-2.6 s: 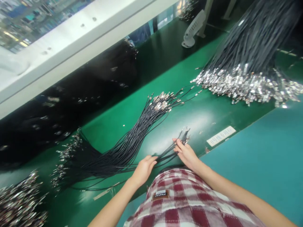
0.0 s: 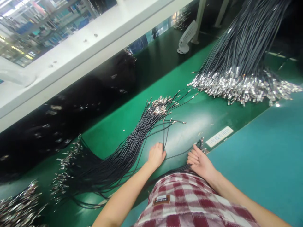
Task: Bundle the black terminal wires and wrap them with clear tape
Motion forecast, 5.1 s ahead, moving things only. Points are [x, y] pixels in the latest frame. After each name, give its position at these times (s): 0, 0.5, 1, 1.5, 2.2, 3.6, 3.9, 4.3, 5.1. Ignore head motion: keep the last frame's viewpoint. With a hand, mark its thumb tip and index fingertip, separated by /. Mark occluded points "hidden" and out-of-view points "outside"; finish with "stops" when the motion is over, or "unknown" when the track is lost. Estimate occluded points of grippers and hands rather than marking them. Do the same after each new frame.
bunch of black terminal wires: [170, 172] [178, 171] [178, 171] [185, 168] [172, 168] [166, 172] [167, 169] [170, 167] [173, 171]
left hand: [164, 151]/[164, 147] [172, 140]/[174, 138] [176, 137]/[176, 138] [175, 154]/[178, 154] [160, 137]/[161, 138] [143, 134]/[143, 130] [146, 134]/[146, 135] [168, 153]/[167, 157] [168, 133]/[171, 134]
right hand: [192, 144]/[199, 157] [202, 148]/[207, 163] [204, 148]/[207, 163] [199, 146]/[201, 155] [191, 146]/[192, 154] [192, 143]/[191, 150] [192, 142]/[191, 149] [191, 141]/[191, 148] [197, 149]/[203, 163]

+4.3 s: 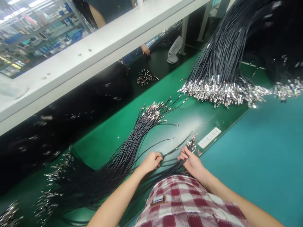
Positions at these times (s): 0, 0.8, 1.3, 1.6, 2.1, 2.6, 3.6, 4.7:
bunch of black terminal wires: [166, 172] [169, 175] [168, 173] [156, 172] [161, 192] [166, 183] [165, 178] [163, 175]
left hand: [163, 158]/[162, 162] [162, 138]/[165, 139] [164, 165]/[164, 170] [149, 174]/[147, 177] [147, 159]/[147, 161] [147, 150]/[150, 149] [147, 152]/[150, 151] [148, 155]/[148, 154]
right hand: [184, 144]/[184, 151] [189, 151]/[196, 165] [191, 144]/[196, 161] [179, 141]/[184, 158] [208, 173]/[208, 195] [194, 154]/[200, 172] [187, 148]/[185, 149] [185, 149]/[185, 156]

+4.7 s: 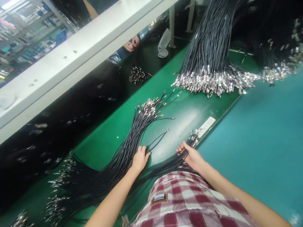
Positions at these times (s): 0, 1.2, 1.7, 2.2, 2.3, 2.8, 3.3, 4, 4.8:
bunch of black terminal wires: [163, 167] [161, 172] [158, 171] [165, 167] [166, 167] [165, 167] [156, 171] [158, 167] [166, 167]
left hand: [148, 151]/[147, 150] [149, 144]/[148, 145] [124, 138]/[126, 139] [156, 156]/[155, 156] [158, 159]/[157, 159] [159, 159]/[159, 159] [133, 147]/[135, 148] [141, 172]/[141, 173] [162, 165]/[160, 169]
right hand: [181, 140]/[182, 147] [181, 142]/[183, 148] [179, 141]/[182, 147] [173, 143]/[171, 138] [172, 142]/[171, 140] [169, 142]/[167, 142] [178, 139]/[180, 148] [170, 138]/[170, 138] [173, 145]/[175, 147]

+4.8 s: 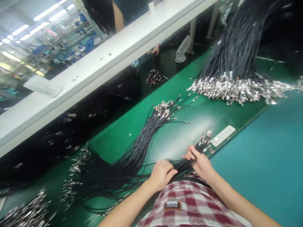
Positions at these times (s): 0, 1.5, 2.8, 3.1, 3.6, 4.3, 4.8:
bunch of black terminal wires: [179, 169] [167, 170] [175, 168] [168, 167] [169, 167] [172, 169] [179, 168]
left hand: [174, 166]/[171, 170] [156, 141]/[155, 139] [177, 150]/[175, 153] [148, 135]/[149, 135] [151, 138]/[149, 134] [157, 138]/[156, 141] [176, 151]/[175, 157]

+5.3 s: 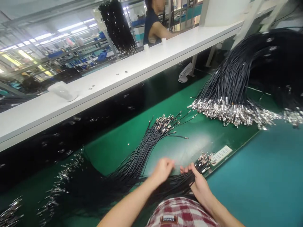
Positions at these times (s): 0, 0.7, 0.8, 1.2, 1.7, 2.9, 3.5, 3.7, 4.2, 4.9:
bunch of black terminal wires: [173, 185] [167, 186] [168, 186] [169, 188] [176, 188] [167, 180] [178, 184] [167, 181] [165, 182] [176, 187]
left hand: [167, 156]/[167, 160] [144, 150]/[145, 149] [144, 150]/[145, 149] [159, 155]/[158, 158] [172, 172]/[170, 175] [146, 145]/[146, 147] [175, 173]/[175, 179] [156, 153]/[154, 151] [147, 150]/[148, 149] [171, 179]/[171, 187]
right hand: [191, 163]/[189, 170] [189, 160]/[190, 167] [189, 161]/[190, 168] [192, 163]/[188, 165] [188, 165]/[187, 166] [188, 158]/[187, 164] [186, 163]/[183, 168] [185, 160]/[184, 167] [185, 158]/[183, 165] [187, 164]/[184, 162]

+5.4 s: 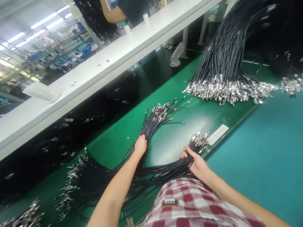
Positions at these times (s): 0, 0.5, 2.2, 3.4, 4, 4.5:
bunch of black terminal wires: [166, 170] [167, 169] [166, 172] [174, 169] [188, 165] [159, 180]
left hand: [146, 141]/[145, 140] [155, 142]/[154, 143] unknown
right hand: [187, 147]/[187, 151] [186, 145]/[186, 148] [188, 147]/[188, 153] [190, 149]/[185, 151] [188, 153]/[184, 152] [181, 151]/[181, 162]

